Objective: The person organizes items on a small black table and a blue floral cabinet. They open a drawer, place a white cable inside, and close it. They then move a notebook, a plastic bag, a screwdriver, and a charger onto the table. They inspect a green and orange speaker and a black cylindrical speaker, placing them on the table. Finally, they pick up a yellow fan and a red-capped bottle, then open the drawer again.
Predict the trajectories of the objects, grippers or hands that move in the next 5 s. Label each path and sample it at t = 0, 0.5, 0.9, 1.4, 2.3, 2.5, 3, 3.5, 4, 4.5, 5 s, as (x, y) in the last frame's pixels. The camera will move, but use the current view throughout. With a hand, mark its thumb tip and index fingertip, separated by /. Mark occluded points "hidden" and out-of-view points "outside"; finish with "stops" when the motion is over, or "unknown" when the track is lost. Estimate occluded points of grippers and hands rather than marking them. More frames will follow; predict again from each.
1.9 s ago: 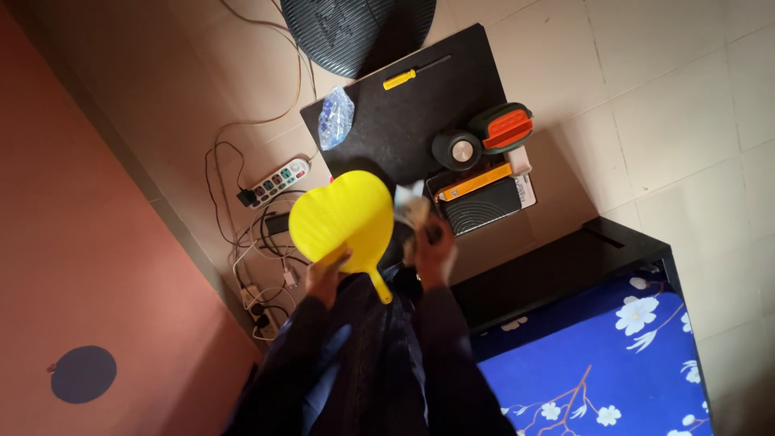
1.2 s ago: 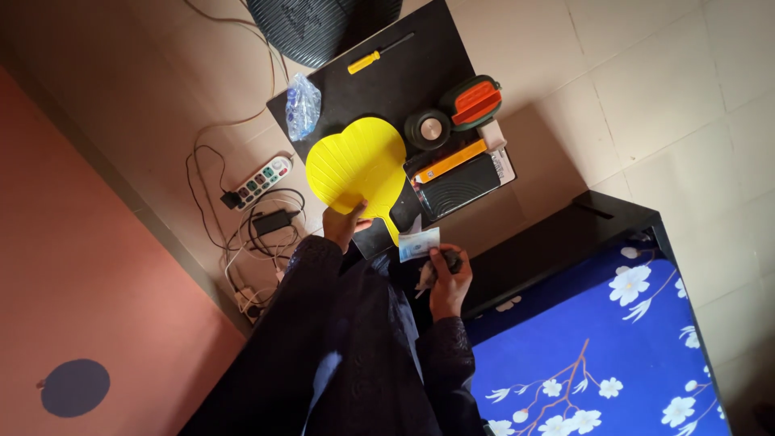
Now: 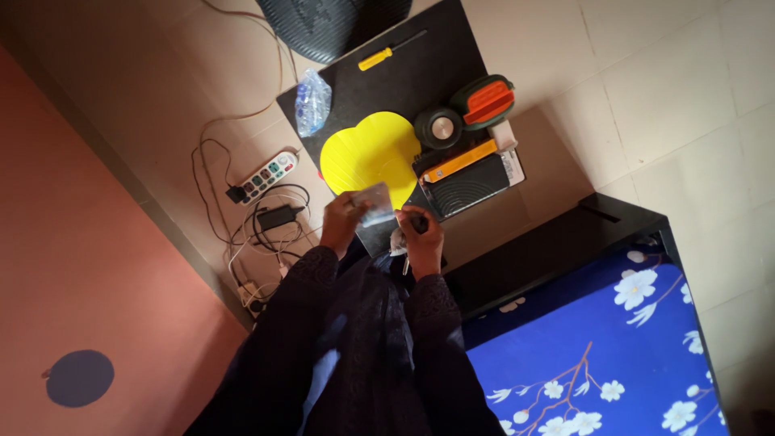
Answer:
folded banknote: (373, 203) (386, 204) (476, 200) (480, 181) stops
bunch of keys with dark fob: (407, 235) (411, 233) (462, 236) (464, 214) (413, 258) (411, 243) (275, 233) (257, 231) (299, 253) (291, 228) (370, 230)
yellow-handled screwdriver: (386, 53) (386, 53) (386, 53) (386, 53) (386, 53) (386, 53) (386, 53) (386, 53) (378, 60) (383, 118) (345, 202)
left hand: (373, 201)/(366, 196) (384, 205)/(377, 191) (393, 205)/(384, 191) (399, 224)/(388, 211) (405, 225)/(413, 239) (385, 225)/(391, 250) (299, 239)/(289, 235) (256, 236)/(250, 231) (300, 255)/(305, 252) (300, 213)/(305, 209) (347, 197)/(364, 213)
right hand: (395, 217)/(404, 211) (398, 215)/(406, 209) (467, 217)/(474, 217) (472, 198)/(478, 203) (417, 241)/(416, 235) (430, 235)/(417, 230) (441, 215)/(453, 198) (372, 85)/(372, 66) (391, 57)/(386, 54) (381, 117)/(390, 115) (357, 226)/(364, 221)

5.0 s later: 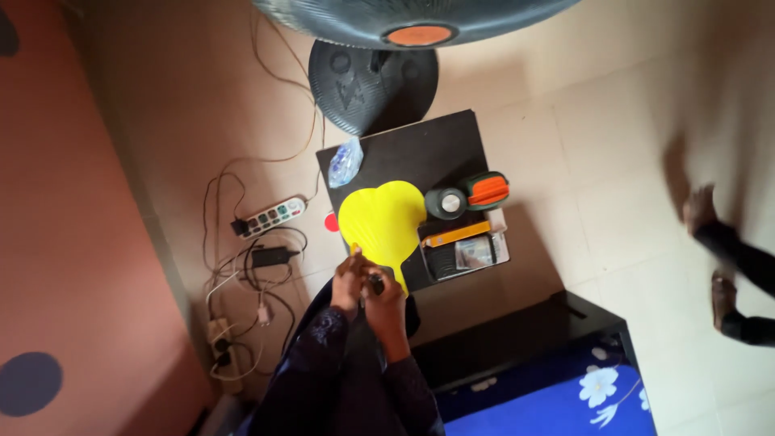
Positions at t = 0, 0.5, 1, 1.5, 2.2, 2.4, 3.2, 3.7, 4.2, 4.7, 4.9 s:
bunch of keys with dark fob: (373, 282) (349, 318) (314, 314) (243, 312) (255, 309) (261, 307) (294, 316) (295, 353) (335, 351) (350, 350) (359, 381)
yellow-handled screwdriver: (357, 253) (329, 293) (294, 322) (223, 296) (238, 300) (249, 294) (276, 304) (281, 328) (319, 328) (345, 331) (352, 360)
clear bottle with red cap: (332, 222) (332, 222) (332, 222) (332, 222) (332, 222) (331, 224) (318, 280) (374, 302) (389, 297) stops
left hand: (358, 249)/(369, 267) (341, 278)/(351, 300) (329, 336)/(307, 311) (236, 287)/(243, 305) (257, 317)/(265, 323) (254, 284)/(263, 299) (289, 307)/(294, 308) (293, 320)/(299, 341) (327, 319)/(341, 337) (354, 328)/(352, 352) (364, 351)/(363, 377)
right hand: (365, 276)/(370, 273) (389, 300)/(388, 303) (296, 311)/(294, 308) (289, 292)/(285, 289) (339, 248)/(339, 228) (335, 250)/(332, 223) (324, 279)/(338, 274) (360, 319)/(391, 307) (374, 315)/(412, 293) (416, 345)/(421, 332) (410, 311)/(412, 290)

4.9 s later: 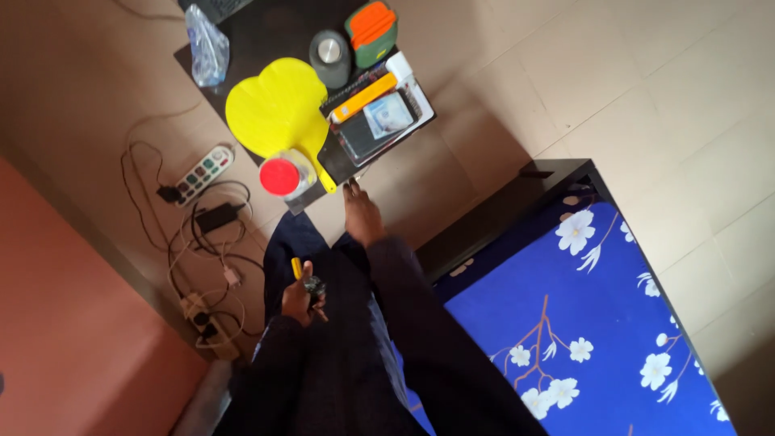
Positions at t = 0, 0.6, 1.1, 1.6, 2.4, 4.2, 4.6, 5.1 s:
bunch of keys with dark fob: (314, 291) (312, 284) (309, 282) (329, 289) (335, 273) hidden hidden hidden
yellow-handled screwdriver: (298, 271) (291, 268) (287, 264) (310, 259) hidden (369, 182) hidden hidden
clear bottle with red cap: (286, 174) (286, 174) (286, 174) (286, 174) (286, 174) (262, 280) (211, 311) (288, 268)
black drawer with metal handle: (355, 179) (355, 179) (368, 176) (395, 215) (399, 214) (393, 202) (371, 182) hidden
left hand: (310, 260)/(318, 287) (304, 258)/(313, 280) (301, 254)/(310, 276) (328, 255)/(329, 275) (341, 252)/(344, 253) (287, 285)/(241, 285) (231, 304)/(187, 323) (303, 283)/(271, 259)
right hand: (352, 211)/(347, 188) (371, 217)/(366, 195) (369, 217)/(362, 191) (384, 257)/(391, 240) (383, 201)/(382, 202) (373, 214)/(381, 221) (368, 175)/(359, 186) (295, 255)/(305, 243)

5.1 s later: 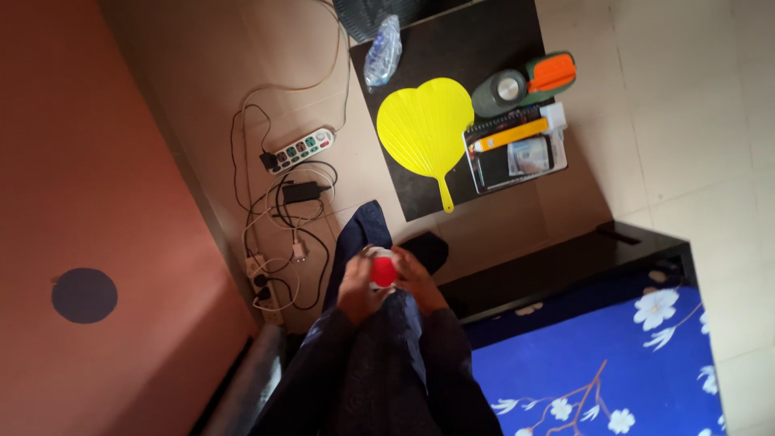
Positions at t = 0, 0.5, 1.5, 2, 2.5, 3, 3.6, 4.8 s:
clear bottle with red cap: (383, 268) (411, 270) (437, 220) (489, 197) (490, 194) (487, 191) (480, 168) hidden
left hand: (394, 286)/(370, 255) (425, 302)/(430, 262) (406, 194)/(382, 186) (404, 200)/(386, 195) (387, 197)/(368, 192) (407, 198)/(398, 183) (392, 205)/(378, 185) (374, 202)/(369, 205)
right hand: (395, 258)/(398, 246) (425, 272)/(435, 276) (430, 223)/(457, 226) (479, 203)/(507, 199) (480, 200)/(507, 199) (476, 202)/(504, 196) (472, 176)/(496, 165) (419, 309)/(423, 311)

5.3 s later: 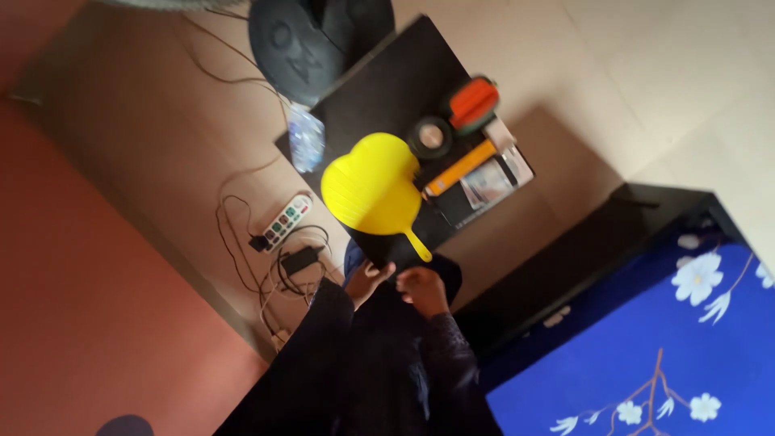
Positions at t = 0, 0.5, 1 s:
left hand: (393, 268)/(381, 260) (260, 356)/(253, 344) (274, 378)/(294, 376)
right hand: (406, 282)/(403, 277) (313, 141)/(332, 129) (318, 146)/(312, 141)

